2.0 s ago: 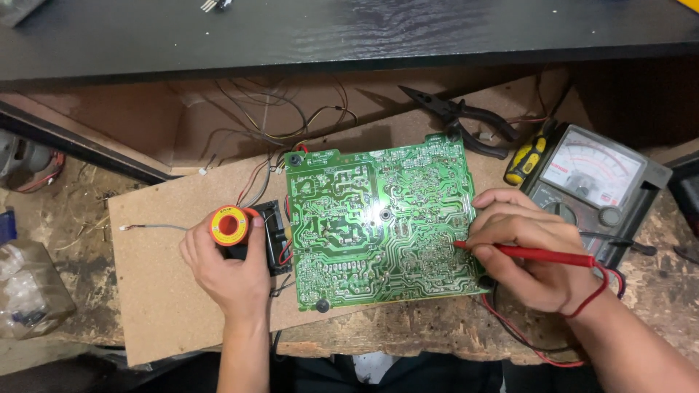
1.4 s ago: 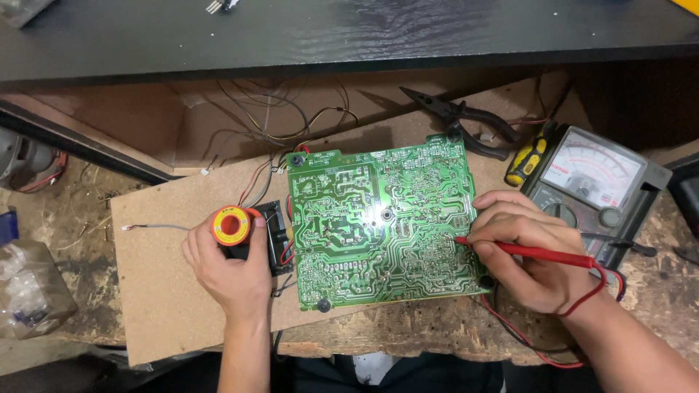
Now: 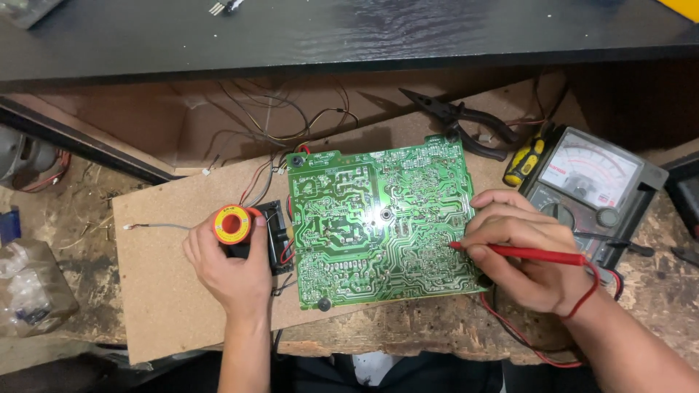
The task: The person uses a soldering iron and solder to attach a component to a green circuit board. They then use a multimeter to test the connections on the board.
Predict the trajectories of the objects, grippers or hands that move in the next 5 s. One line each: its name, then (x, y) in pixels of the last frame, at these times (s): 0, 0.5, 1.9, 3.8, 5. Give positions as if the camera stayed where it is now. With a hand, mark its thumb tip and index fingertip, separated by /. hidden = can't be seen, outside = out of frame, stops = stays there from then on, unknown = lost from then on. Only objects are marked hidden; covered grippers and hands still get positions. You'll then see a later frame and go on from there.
red multimeter probe: (518, 252) (521, 251) (574, 258) hidden (515, 259)
black multimeter probe: (612, 241) (612, 241) (612, 241) (342, 296) (409, 268)
left hand: (259, 219)/(228, 217) (258, 219)/(228, 219) (259, 224)/(215, 212) (397, 327)/(383, 301) (436, 279)/(426, 265)
right hand: (471, 249)/(468, 254) (473, 245)/(469, 252) (524, 247)/(512, 245) unknown

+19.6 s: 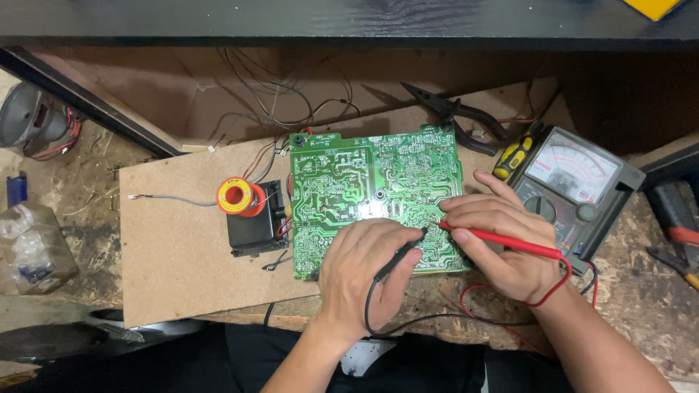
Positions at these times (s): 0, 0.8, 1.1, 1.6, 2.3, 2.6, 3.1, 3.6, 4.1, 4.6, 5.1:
red multimeter probe: (501, 239) (498, 241) (500, 240) (499, 240) (501, 242) (501, 242) (501, 241) (496, 244) (502, 239) (497, 249) (491, 252)
right hand: (457, 230)/(449, 229) (454, 230)/(447, 230) (456, 230)/(448, 229) (455, 230)/(448, 229) (455, 231)/(448, 230) (455, 230)/(448, 232) (456, 231)/(449, 231) (453, 232)/(446, 232) (456, 232)/(448, 231) (451, 240)/(445, 238) (444, 241)/(440, 237)

